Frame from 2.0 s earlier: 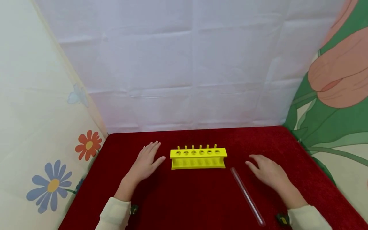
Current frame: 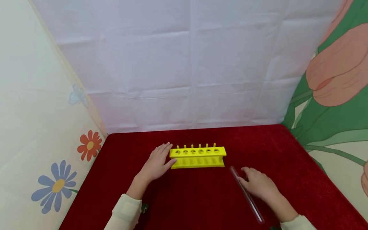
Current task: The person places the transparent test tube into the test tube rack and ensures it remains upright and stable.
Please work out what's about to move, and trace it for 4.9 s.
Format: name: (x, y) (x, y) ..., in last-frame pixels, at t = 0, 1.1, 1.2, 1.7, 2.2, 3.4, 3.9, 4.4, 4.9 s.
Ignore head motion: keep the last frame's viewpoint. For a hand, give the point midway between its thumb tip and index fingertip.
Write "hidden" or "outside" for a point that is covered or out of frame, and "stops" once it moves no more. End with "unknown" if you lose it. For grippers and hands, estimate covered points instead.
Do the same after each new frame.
transparent test tube: (247, 195) (247, 195) (247, 195) (247, 195) (247, 195) (246, 190) (247, 187) (248, 183) (246, 179)
right hand: (247, 174) (244, 182) (244, 183) (246, 186) (247, 188) (248, 182) (249, 179) (250, 174) (250, 172)

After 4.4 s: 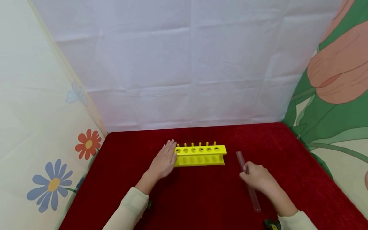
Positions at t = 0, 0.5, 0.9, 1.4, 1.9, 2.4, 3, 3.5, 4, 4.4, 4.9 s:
transparent test tube: (248, 181) (247, 178) (245, 174) (243, 170) (240, 169) (238, 167) (234, 165) (233, 163) (232, 162) (230, 161) (229, 159)
right hand: (250, 173) (251, 170) (249, 166) (248, 163) (245, 160) (243, 159) (239, 157) (238, 156) (237, 156) (236, 154) (235, 153)

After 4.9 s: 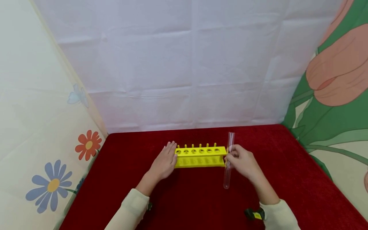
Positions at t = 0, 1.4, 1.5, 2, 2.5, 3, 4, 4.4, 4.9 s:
transparent test tube: (229, 160) (223, 157) (223, 157) (220, 156) (218, 155) (216, 154) (212, 152) (211, 152) (209, 151)
right hand: (235, 154) (229, 150) (229, 150) (227, 149) (225, 148) (222, 146) (218, 145) stops

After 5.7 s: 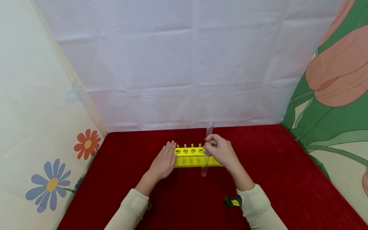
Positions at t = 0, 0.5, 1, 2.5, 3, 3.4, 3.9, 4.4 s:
transparent test tube: (207, 149) (205, 148) (204, 147) (200, 144) (199, 143) (196, 142) (194, 140) (192, 138)
right hand: (213, 143) (211, 142) (210, 142) (206, 138) (204, 137) (202, 136) (200, 135) (198, 133)

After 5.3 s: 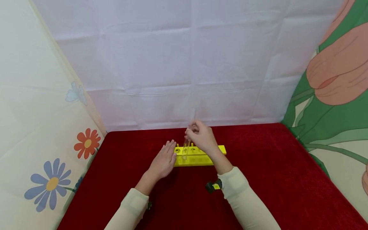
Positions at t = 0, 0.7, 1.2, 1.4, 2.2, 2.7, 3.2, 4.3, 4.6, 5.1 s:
transparent test tube: (189, 134) (186, 132) (186, 132) (184, 132) (182, 133) (182, 133) (182, 134) (180, 136) (180, 137) (179, 140)
right hand: (194, 129) (192, 127) (192, 126) (191, 126) (188, 128) (188, 128) (187, 129) (185, 133) (185, 134) (184, 136)

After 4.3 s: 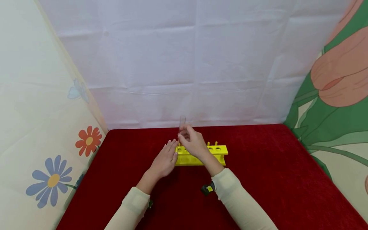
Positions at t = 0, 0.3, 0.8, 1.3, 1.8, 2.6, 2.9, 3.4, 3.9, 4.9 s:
transparent test tube: (181, 136) (181, 137) (180, 139) (179, 141) (179, 143) (178, 145) stops
right hand: (186, 133) (186, 134) (185, 136) (185, 138) (184, 139) (184, 141) stops

